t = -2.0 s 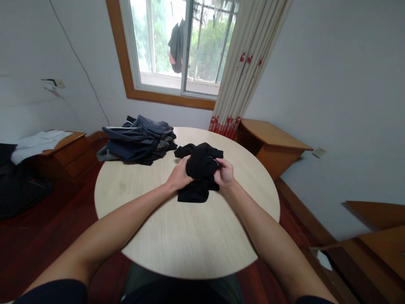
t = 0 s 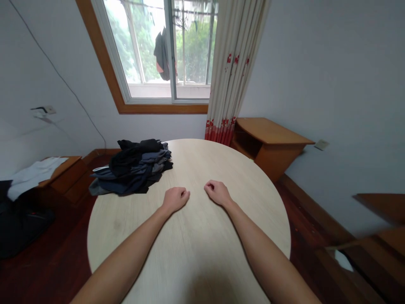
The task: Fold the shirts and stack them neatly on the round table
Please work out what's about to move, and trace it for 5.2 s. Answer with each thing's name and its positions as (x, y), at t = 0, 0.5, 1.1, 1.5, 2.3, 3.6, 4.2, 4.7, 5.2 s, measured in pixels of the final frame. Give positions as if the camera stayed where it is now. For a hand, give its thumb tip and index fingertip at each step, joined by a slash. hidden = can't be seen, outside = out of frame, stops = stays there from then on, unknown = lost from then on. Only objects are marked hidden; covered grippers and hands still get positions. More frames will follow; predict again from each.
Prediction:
black polo shirt with striped sleeve: (133, 154) (133, 154) (133, 154) (133, 157) (192, 194) (201, 202) (204, 199) (202, 201) (202, 221)
left hand: (189, 193)/(184, 201) (190, 194)/(186, 200) (191, 195)/(186, 201) (129, 173)/(123, 167) (216, 228)/(218, 218) (180, 190)/(174, 185) (173, 189)/(172, 184) (176, 198)/(175, 190) (168, 199)/(161, 204)

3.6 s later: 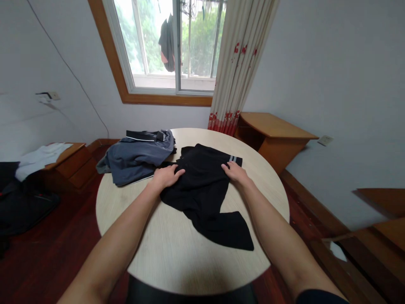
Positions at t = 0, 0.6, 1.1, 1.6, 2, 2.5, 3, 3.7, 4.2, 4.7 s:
black polo shirt with striped sleeve: (202, 186) (206, 183) (204, 184) (204, 201) (205, 200) (201, 202) stops
left hand: (184, 170)/(178, 167) (177, 169)/(176, 166) (180, 178)/(178, 171) (173, 176)/(165, 182) (187, 175)/(187, 171) (186, 174)/(184, 174) (187, 173)/(185, 169) (187, 166)/(184, 166) (190, 172)/(190, 163) (187, 168)/(187, 166)
right hand: (223, 164)/(226, 164) (234, 163)/(238, 161) (219, 170)/(222, 163) (220, 172)/(229, 176) (217, 166)/(216, 160) (225, 168)/(219, 165) (223, 178)/(211, 167) (221, 168)/(217, 165) (224, 182)/(209, 168) (216, 182)/(211, 178)

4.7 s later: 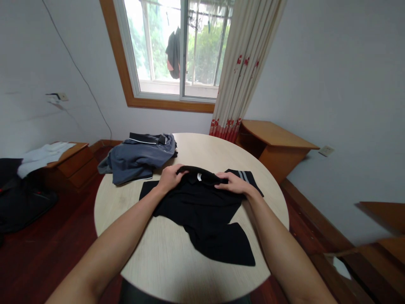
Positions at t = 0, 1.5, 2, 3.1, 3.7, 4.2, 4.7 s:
black polo shirt with striped sleeve: (200, 208) (207, 197) (207, 191) (209, 185) (200, 175) (202, 176) (205, 171)
left hand: (187, 171)/(187, 170) (176, 167)/(175, 166) (165, 155)/(165, 155) (202, 182)/(199, 174) (179, 172)/(183, 167) (196, 214)/(208, 202) (189, 170)/(188, 173)
right hand: (215, 187)/(211, 183) (240, 162)/(235, 162) (249, 159)/(247, 156) (231, 161)/(235, 162) (239, 159)/(242, 158) (219, 180)/(220, 182) (208, 180)/(208, 177)

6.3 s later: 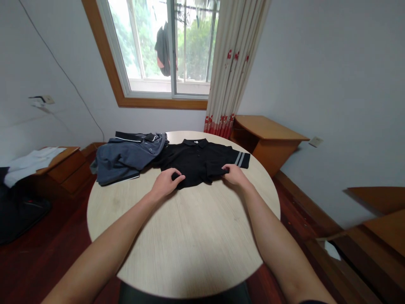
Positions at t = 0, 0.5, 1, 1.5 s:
black polo shirt with striped sleeve: (196, 163) (196, 165) (205, 168) (207, 214)
left hand: (183, 175)/(182, 175) (161, 159)/(159, 155) (146, 178)/(150, 159) (203, 175)/(201, 174)
right hand: (223, 174)/(220, 172) (247, 156)/(247, 155) (272, 143)/(264, 144) (219, 169)/(218, 163)

